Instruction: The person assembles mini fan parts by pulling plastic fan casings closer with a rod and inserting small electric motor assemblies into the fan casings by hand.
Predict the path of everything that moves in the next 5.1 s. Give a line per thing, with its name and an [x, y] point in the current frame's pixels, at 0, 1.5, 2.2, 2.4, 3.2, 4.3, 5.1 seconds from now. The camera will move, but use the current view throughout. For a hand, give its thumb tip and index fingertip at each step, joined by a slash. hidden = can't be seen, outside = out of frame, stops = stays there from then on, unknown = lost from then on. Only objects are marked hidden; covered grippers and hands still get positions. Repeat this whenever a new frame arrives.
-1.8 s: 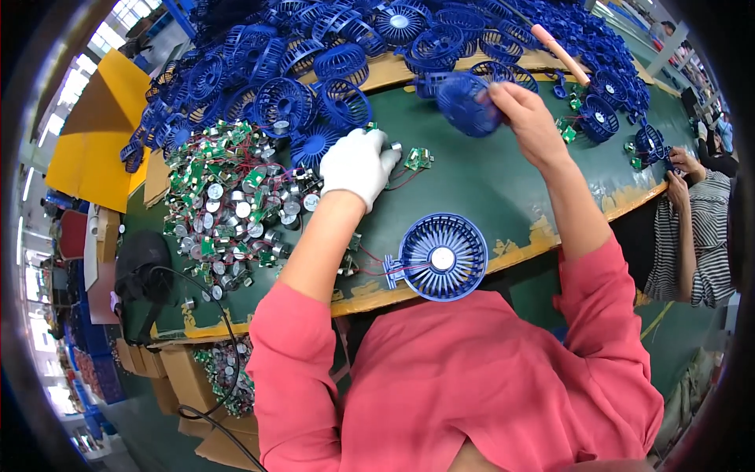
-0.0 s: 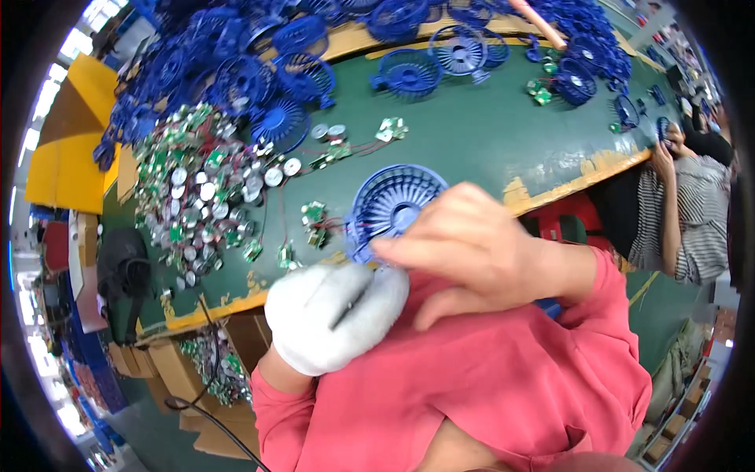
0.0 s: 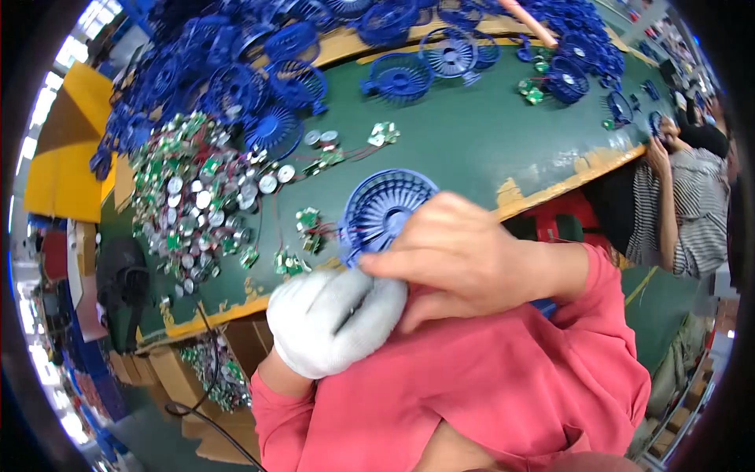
blue fan casing with motor fitted: [390, 224] [390, 224] [390, 224] [391, 237] [601, 97] [602, 80] [602, 80]
blue fan casing: [392, 215] [382, 229] [388, 227] [395, 224] [607, 89] [607, 73] [607, 73]
small motor with wired circuit board: [368, 274] hidden [398, 228] [398, 224] [609, 88] [607, 73] [607, 73]
small motor with wired circuit board: hidden hidden hidden hidden hidden [306, 152] [225, 96]
left hand: [368, 299]/[388, 277] [335, 264]/[345, 231] [352, 266]/[344, 219] [365, 259]/[334, 187] [400, 234]/[396, 195] [310, 153]/[297, 145] [216, 89]/[218, 82]
right hand: [409, 308]/[382, 255] [377, 246]/[379, 234] [392, 278]/[383, 213] [407, 287]/[445, 166] [596, 121]/[605, 115] [410, 92]/[405, 72] [405, 101]/[409, 88]

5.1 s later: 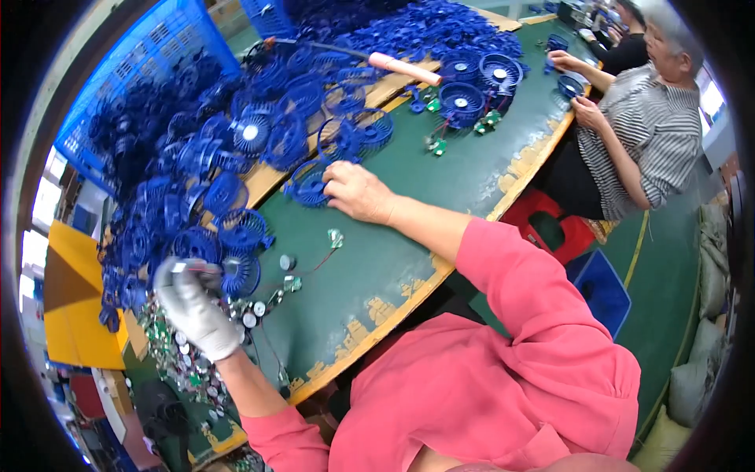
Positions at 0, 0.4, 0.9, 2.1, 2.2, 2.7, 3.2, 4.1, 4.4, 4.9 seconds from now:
blue fan casing: [314, 183] [324, 284] [319, 329] [319, 329] [319, 329] [319, 329] [319, 329] hidden hidden hidden
blue fan casing: [340, 138] [340, 138] [340, 138] [340, 138] [340, 138] [335, 141] [343, 312] [341, 318] [344, 319] [346, 314]
small motor with wired circuit board: [189, 270] [186, 350] [334, 350] [350, 317] [350, 317] [350, 317] hidden hidden hidden hidden
small motor with wired circuit board: [287, 262] [287, 262] [287, 262] [287, 262] [287, 262] [283, 258] [220, 345] [342, 316] [348, 316] [351, 313]
left hand: [180, 267]/[180, 257] [188, 352]/[168, 327] [352, 349]/[328, 314] [306, 327]/[292, 311] [294, 298]/[284, 282] [297, 254]/[281, 250] [212, 353]/[216, 311] [355, 354]/[328, 325] [349, 351]/[334, 335] [321, 348]/[303, 329]
right hand: [333, 204]/[330, 194] [367, 300]/[365, 290] [365, 366]/[329, 340] [358, 288]/[327, 276] [356, 207]/[327, 192] [358, 134]/[352, 131] [379, 338]/[373, 335] [360, 322]/[340, 311] [364, 320]/[350, 310] [366, 319]/[350, 305]

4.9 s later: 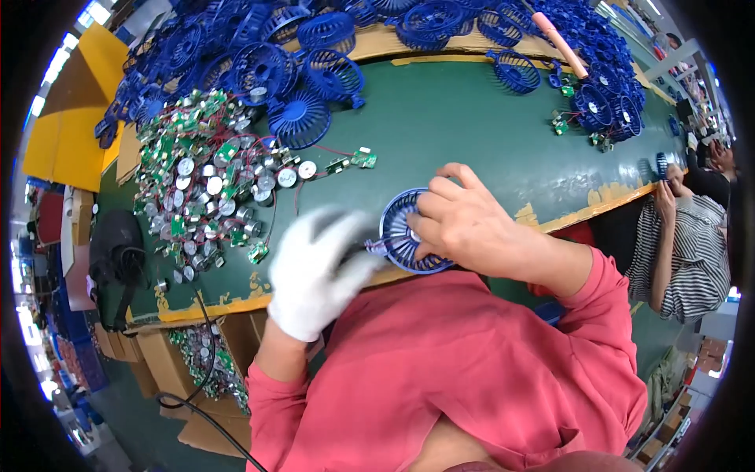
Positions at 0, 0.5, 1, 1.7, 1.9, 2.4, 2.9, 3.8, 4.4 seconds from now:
blue fan casing: [516, 72] [512, 74] [505, 100] [431, 199] [417, 226] [420, 220] [415, 232] [420, 232] [422, 236]
small motor with wired circuit board: [307, 170] [308, 170] [340, 191] [243, 218] [310, 250] [406, 267] [414, 232] [423, 231] [422, 236]
left hand: [364, 255]/[359, 223] [312, 195]/[301, 169] [343, 207]/[321, 166] [255, 229]/[240, 191] [322, 265]/[302, 223] [409, 285]/[385, 218] [389, 276]/[390, 241] [334, 248]/[321, 216] [297, 192]/[286, 180]
right hand: [427, 245]/[420, 222] [526, 86]/[527, 76] [501, 123]/[503, 115] [466, 238]/[469, 219] [454, 275]/[448, 250] [408, 292]/[397, 252] [429, 251]/[415, 221] [430, 247]/[407, 217] [444, 42]/[435, 8]

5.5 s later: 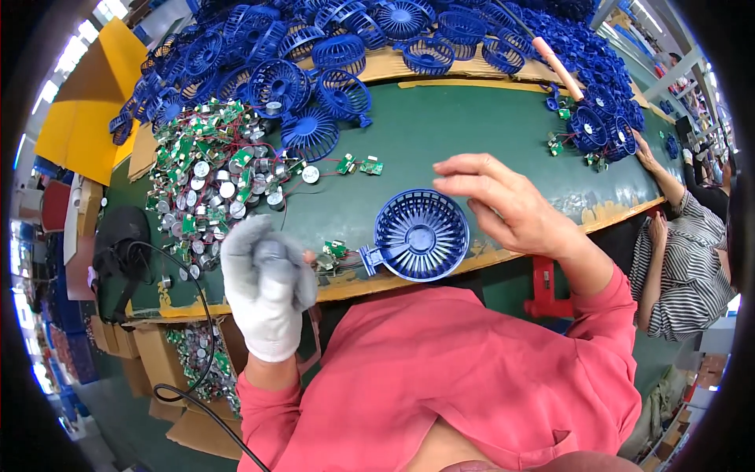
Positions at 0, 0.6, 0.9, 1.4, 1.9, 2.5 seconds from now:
blue fan casing: [421, 234] [421, 234] [415, 236] [410, 241] [416, 240] [413, 216]
small motor with wired circuit board: [271, 253] [412, 251] [419, 237] [414, 242] [416, 244] hidden
left hand: [276, 252]/[262, 215] [387, 285]/[382, 231] [399, 288]/[392, 245] [392, 282]/[389, 255] [391, 285]/[392, 260] [383, 268]/[346, 194]
right hand: [471, 210]/[437, 195] [404, 269]/[406, 241] [429, 249]/[419, 231] [422, 264]/[423, 246] [422, 262]/[423, 246] [408, 255]/[381, 215]

